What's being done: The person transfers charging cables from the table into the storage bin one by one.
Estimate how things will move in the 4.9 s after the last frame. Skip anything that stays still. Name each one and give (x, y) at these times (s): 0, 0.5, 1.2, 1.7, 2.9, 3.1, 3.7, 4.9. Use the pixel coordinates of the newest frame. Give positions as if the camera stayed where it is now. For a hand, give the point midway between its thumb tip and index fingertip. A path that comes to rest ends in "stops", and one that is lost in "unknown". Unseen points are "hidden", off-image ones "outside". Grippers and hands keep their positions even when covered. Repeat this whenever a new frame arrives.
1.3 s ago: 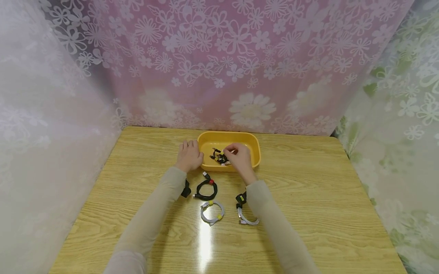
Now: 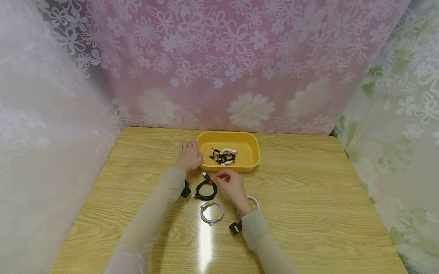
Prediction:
black coiled cable with red tie: (206, 189) (206, 189) (206, 189) (207, 189) (211, 184) (213, 182) (217, 169) (217, 149)
right hand: (221, 177) (218, 182) (218, 184) (219, 183) (223, 177) (225, 175) (230, 163) (229, 143)

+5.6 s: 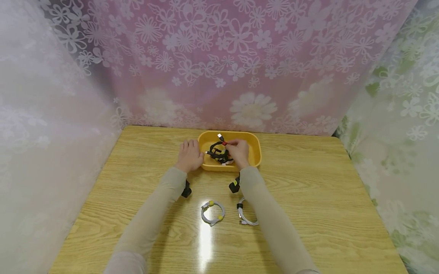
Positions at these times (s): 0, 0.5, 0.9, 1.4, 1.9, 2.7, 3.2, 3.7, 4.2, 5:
right hand: (230, 144) (232, 147) (232, 147) (233, 145) (234, 143) (234, 140) (234, 143) (233, 155) (227, 175) (221, 199)

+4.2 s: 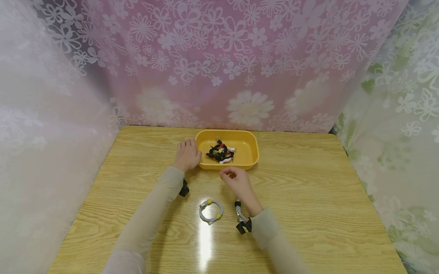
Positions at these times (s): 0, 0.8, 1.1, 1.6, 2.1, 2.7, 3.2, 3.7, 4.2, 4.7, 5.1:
white coiled cable with yellow ties: (211, 211) (211, 211) (211, 211) (210, 213) (208, 212) (208, 209) (210, 204) (214, 191) (218, 178) (220, 170) (222, 163)
right hand: (225, 173) (219, 197) (218, 201) (219, 202) (219, 203) (219, 201) (221, 196) (226, 185) (230, 173) (233, 166) (234, 160)

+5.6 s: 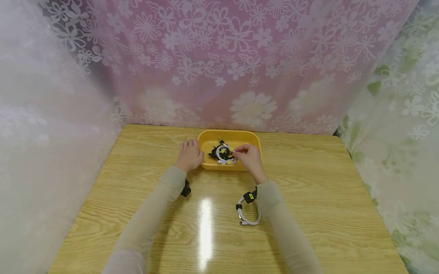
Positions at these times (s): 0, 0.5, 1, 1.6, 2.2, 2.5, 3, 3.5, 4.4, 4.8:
right hand: (238, 152) (239, 146) (242, 146) (244, 148) (244, 147) (243, 146) (243, 144) (244, 145) (247, 156) (251, 165)

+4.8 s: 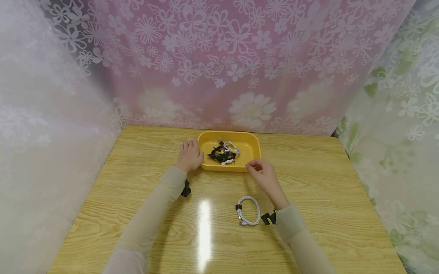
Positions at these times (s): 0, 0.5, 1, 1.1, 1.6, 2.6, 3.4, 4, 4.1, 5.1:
white coiled cable with black tie: (248, 211) (248, 211) (248, 211) (248, 211) (248, 211) (248, 213) (247, 207) (244, 193) (243, 190) (236, 156)
right hand: (251, 166) (258, 182) (263, 195) (263, 197) (262, 203) (261, 205) (260, 199) (257, 186) (256, 183) (249, 151)

